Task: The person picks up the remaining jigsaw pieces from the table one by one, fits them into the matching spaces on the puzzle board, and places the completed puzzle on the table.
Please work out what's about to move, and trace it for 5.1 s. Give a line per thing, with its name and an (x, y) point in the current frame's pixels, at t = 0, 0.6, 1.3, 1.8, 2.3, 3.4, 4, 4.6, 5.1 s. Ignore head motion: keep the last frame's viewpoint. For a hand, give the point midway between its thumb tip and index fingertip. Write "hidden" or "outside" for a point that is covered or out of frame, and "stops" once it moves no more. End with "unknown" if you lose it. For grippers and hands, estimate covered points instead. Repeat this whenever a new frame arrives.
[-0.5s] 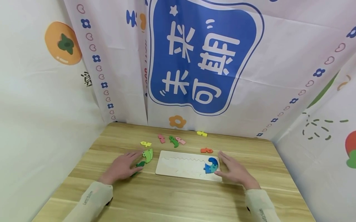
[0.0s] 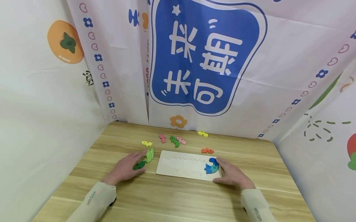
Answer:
dark green puzzle piece: (139, 166) (139, 166) hidden hidden hidden (138, 167) (142, 161) (149, 162) (153, 161)
left hand: (142, 160) (144, 158) (158, 151) (165, 149) (153, 152) (137, 165) (139, 159) (147, 157) (152, 155)

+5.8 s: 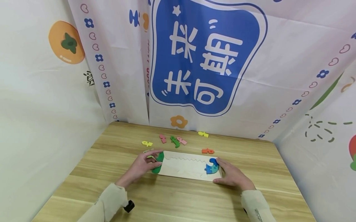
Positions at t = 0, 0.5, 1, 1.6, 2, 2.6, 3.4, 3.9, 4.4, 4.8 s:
dark green puzzle piece: (159, 163) (160, 163) (162, 165) (184, 166) (197, 167) (203, 168) stops
left hand: (158, 157) (159, 157) (161, 159) (182, 161) (194, 162) (200, 163) (201, 164) (201, 165) (201, 165) (197, 165)

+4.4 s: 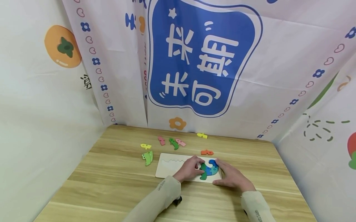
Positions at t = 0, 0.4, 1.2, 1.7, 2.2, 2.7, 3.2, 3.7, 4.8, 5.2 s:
dark pink puzzle piece: (161, 141) (161, 141) (161, 141) (161, 141) (161, 141) (163, 142) (162, 143) (169, 144) (182, 149) (182, 150)
left hand: (200, 167) (196, 167) (172, 168) (173, 163) (162, 141) (161, 143) (161, 142) (168, 143) (181, 149) (179, 150)

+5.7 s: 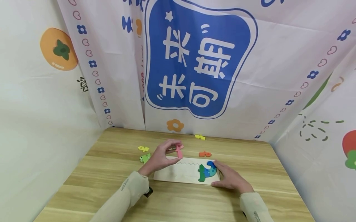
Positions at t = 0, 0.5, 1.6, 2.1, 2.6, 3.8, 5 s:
dark pink puzzle piece: (179, 152) (179, 153) (188, 163) (195, 169) stops
left hand: (177, 151) (176, 151) (185, 161) (192, 168) (195, 168) (194, 169) (165, 168)

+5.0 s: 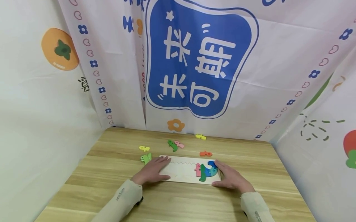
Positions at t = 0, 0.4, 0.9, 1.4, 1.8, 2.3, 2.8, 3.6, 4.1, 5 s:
light pink puzzle piece: (180, 144) (180, 144) (180, 145) (183, 152) (182, 149) (186, 147) (187, 149) (193, 169) stops
left hand: (166, 167) (167, 164) (175, 145) (179, 151) (179, 148) (182, 146) (183, 149) (190, 169) stops

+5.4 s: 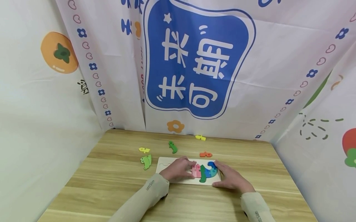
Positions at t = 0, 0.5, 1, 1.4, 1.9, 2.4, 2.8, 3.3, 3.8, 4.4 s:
orange puzzle piece: (206, 155) (206, 155) (206, 155) (206, 155) (206, 155) (206, 155) (205, 155) (205, 154) (208, 150) (210, 149)
left hand: (191, 170) (188, 168) (170, 169) (162, 169) stops

